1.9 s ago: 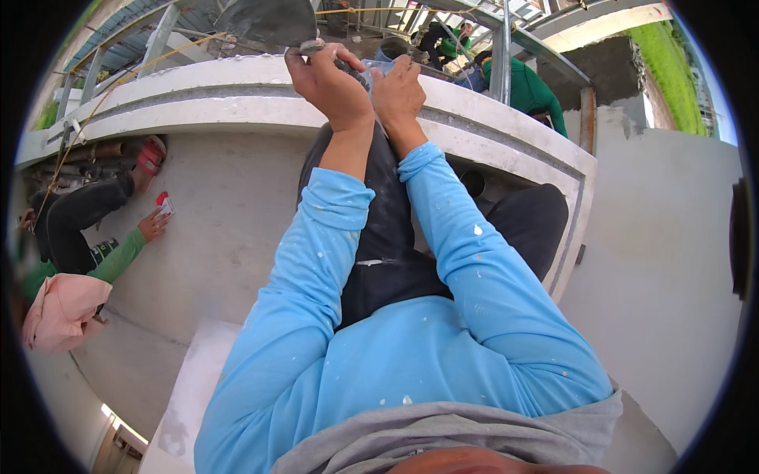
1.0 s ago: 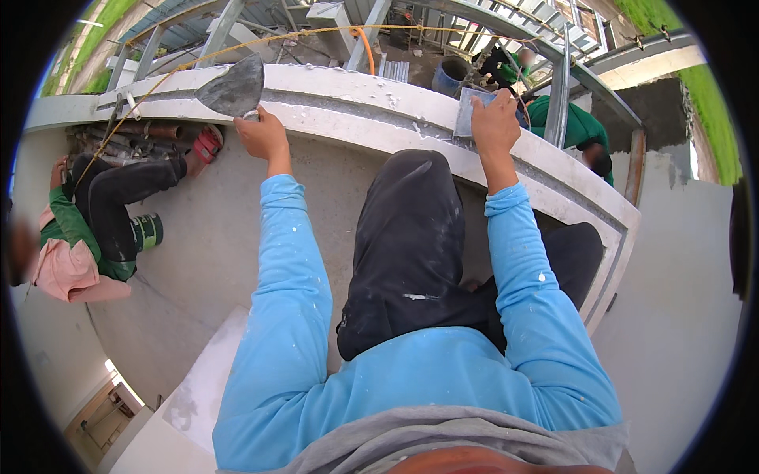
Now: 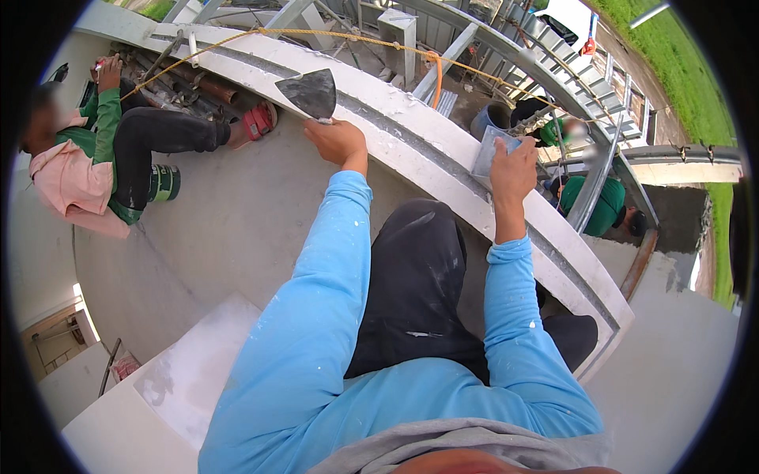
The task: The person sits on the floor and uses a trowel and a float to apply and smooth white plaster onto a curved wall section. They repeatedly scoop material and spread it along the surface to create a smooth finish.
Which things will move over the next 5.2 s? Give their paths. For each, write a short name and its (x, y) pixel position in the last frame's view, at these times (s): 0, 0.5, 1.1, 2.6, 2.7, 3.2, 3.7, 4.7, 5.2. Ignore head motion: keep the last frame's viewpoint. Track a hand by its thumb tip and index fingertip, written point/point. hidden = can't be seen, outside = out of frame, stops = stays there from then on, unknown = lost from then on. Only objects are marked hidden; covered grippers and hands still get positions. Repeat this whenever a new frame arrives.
wide putty knife with dark handle: (312, 96) (312, 98) (318, 97) (305, 90) (307, 90) (313, 91) (315, 92) (304, 87) (295, 92)
rectangular steel scraper with blue grip: (495, 154) (457, 123) (453, 117) (605, 261) (604, 263) (601, 257) (599, 257) (612, 259) (642, 223)
left hand: (331, 120)/(320, 120) (329, 117)/(316, 117) (333, 120)/(320, 121) (319, 117)/(308, 117) (321, 117)/(304, 114) (327, 117)/(312, 116) (327, 118)/(312, 115) (327, 118)/(311, 118) (317, 112)/(304, 114)
right hand: (498, 140)/(521, 141) (457, 111)/(478, 106) (461, 107)/(482, 93) (617, 266)/(614, 255) (618, 265)/(613, 255) (615, 261)/(609, 257) (611, 261)/(605, 255) (615, 267)/(609, 261) (642, 227)/(648, 207)

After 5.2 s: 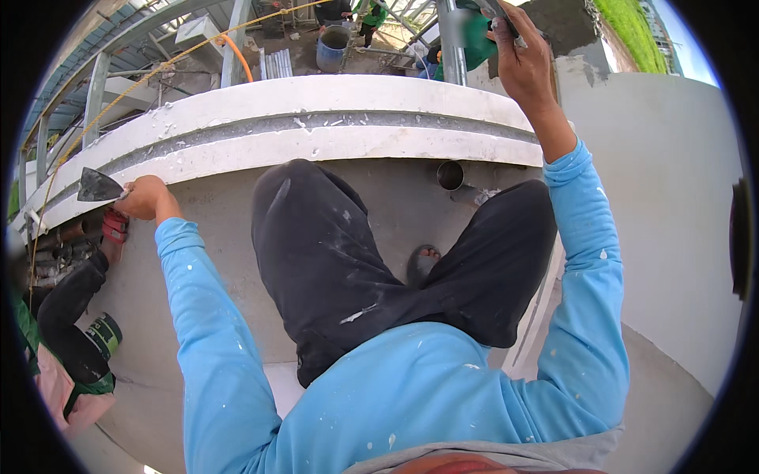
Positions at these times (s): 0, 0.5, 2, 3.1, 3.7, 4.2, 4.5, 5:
wide putty knife with dark handle: (102, 187) (88, 206) (82, 212) stops
rectangular steel scraper with blue grip: (496, 14) (562, 135) (568, 137) (566, 133) (572, 140) (573, 135) (565, 130) (568, 131)
left hand: (128, 185)/(123, 195) (117, 195)/(120, 206) (103, 206)/(106, 212) stops
right hand: (499, 18)/outside (572, 154)/(563, 126) (577, 152)/(567, 131) (574, 144)/(566, 128) (577, 139)/(581, 135) (571, 122)/(587, 134) (567, 118)/(584, 127) (563, 113)/(582, 127)

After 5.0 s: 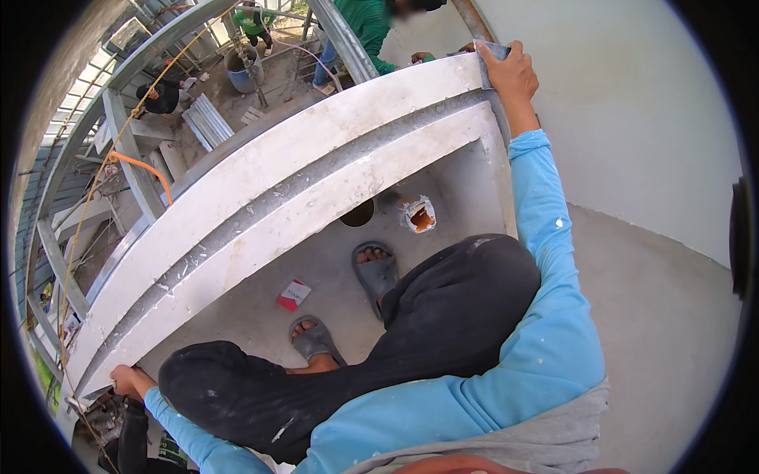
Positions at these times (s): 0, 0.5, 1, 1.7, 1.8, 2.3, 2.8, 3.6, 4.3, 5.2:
wide putty knife with dark handle: (100, 390) (99, 392) (104, 392) (105, 379) (109, 392) outside outside (233, 473) (150, 376) (124, 364)
rectangular steel scraper with blue grip: (492, 62) (414, 77) (279, 112) (380, 92) (368, 97) (384, 94) (254, 164) (100, 309) (124, 250) (128, 322)
left hand: (111, 371)/(116, 373) (106, 360)/(115, 365) (115, 373)/(120, 377) (118, 364)/(125, 364) (124, 373)/(129, 371) (167, 463)/(186, 468) outside outside (179, 398)/(169, 405) (160, 386)/(149, 395)
right hand: (473, 43)/(509, 47) (406, 60)/(448, 41) (271, 99)/(301, 57) (409, 95)/(370, 114) (410, 96)/(371, 116) (408, 98)/(371, 116) (291, 145)/(249, 184) (101, 295)/(102, 318) (138, 242)/(103, 256) (152, 304)/(119, 336)

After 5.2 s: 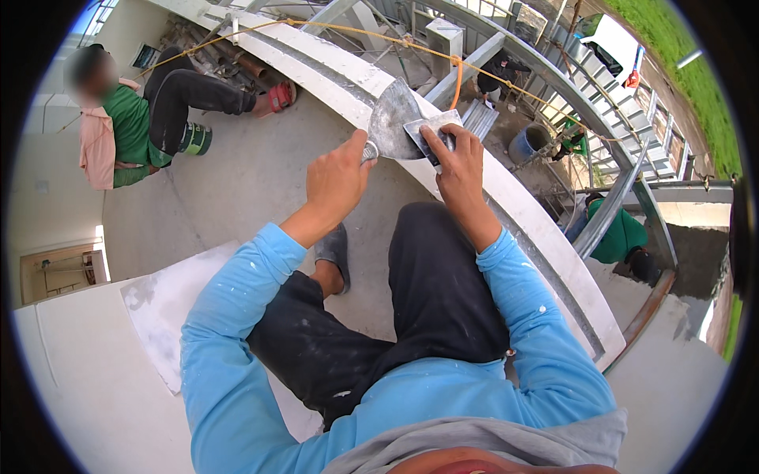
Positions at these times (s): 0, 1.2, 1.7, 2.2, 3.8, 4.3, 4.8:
wide putty knife with dark handle: (394, 126) (389, 154) (345, 150) (351, 151) (353, 112) stops
rectangular steel scraper with blue grip: (434, 137) (449, 183) (500, 161) (504, 190) (295, 161) (294, 158) (295, 155)
left hand: (375, 160)/(362, 146) (369, 172)/(336, 184) (320, 165)/(291, 182) (326, 164)/(297, 186) (377, 417)/(380, 416) (367, 397)/(371, 395) (367, 398)/(371, 397)
right hand: (448, 161)/(426, 129) (460, 198)/(429, 175) (505, 141)/(503, 138) (504, 180)/(513, 174) (289, 162)/(298, 161) (294, 156)/(299, 157) (295, 154)/(300, 155)

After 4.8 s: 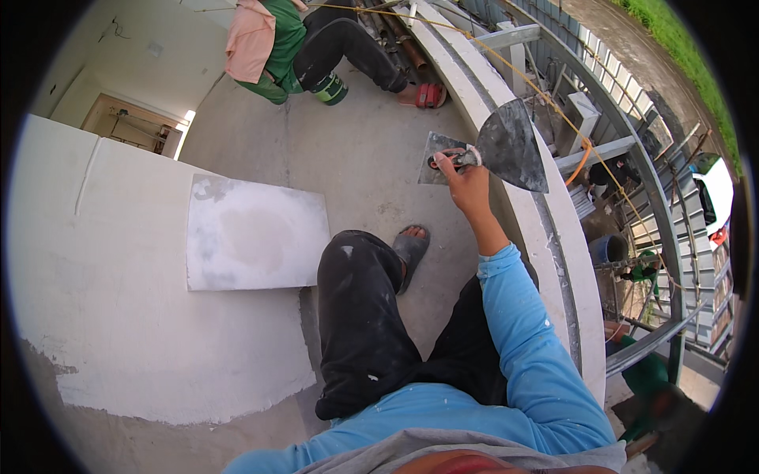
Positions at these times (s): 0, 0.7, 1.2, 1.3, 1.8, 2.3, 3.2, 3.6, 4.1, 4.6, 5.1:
wide putty knife with dark handle: (508, 148) (506, 149) (504, 148) (503, 147) (494, 154) (474, 165) (373, 118) (375, 61) (461, 46) (485, 66) (482, 69)
rectangular steel scraper with blue grip: (439, 158) (437, 158) (437, 160) (437, 159) (433, 157) (469, 148) (524, 135) (492, 184) (496, 189) (502, 196) (503, 194)
left hand: (357, 393)/(360, 394) (356, 394)/(359, 395) (341, 392)/(344, 393) (316, 361)/(317, 360) (431, 178)/(421, 140) (437, 188)/(430, 168) (375, 156)/(358, 167) (382, 90)/(377, 105) (460, 69)/(452, 74) (469, 84)/(462, 74) (468, 85)/(462, 76)
right hand: (440, 157)/(442, 160) (440, 157)/(442, 160) (436, 157)/(439, 161) (435, 158)/(439, 161) (427, 167)/(433, 161) (408, 189)/(412, 172) (512, 140)/(523, 137) (507, 194)/(498, 178) (507, 201)/(487, 177) (516, 210)/(493, 183) (512, 209)/(495, 183)

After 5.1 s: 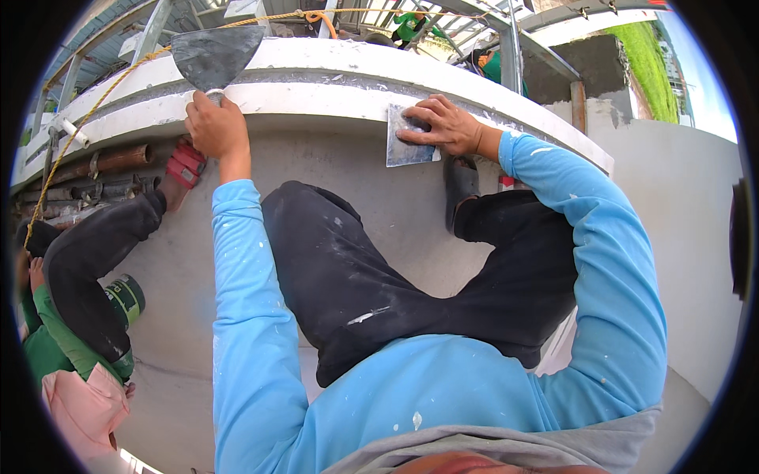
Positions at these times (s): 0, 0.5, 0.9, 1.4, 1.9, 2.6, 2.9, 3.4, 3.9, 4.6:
wide putty knife with dark handle: (216, 60) (180, 59) (184, 57) (194, 62) stops
rectangular steel scraper with blue grip: (412, 135) (417, 82) (416, 75) (361, 61) (365, 62) (306, 54) (377, 62) (294, 56) (280, 57) (304, 65)
left hand: (223, 96)/(204, 96) (199, 88)/(181, 98) (201, 92)/(181, 96) (203, 92)/(184, 92) (204, 91)/(184, 91) (204, 91)/(187, 92) (202, 94)/(187, 96) stops
right hand: (429, 134)/(398, 136) (441, 88)/(410, 80) (440, 74)/(405, 75) (388, 58)/(351, 62) (392, 61)/(359, 66) (332, 46)/(300, 57) (400, 59)/(360, 65) (321, 49)/(284, 61) (306, 49)/(269, 62) (319, 53)/(282, 66)

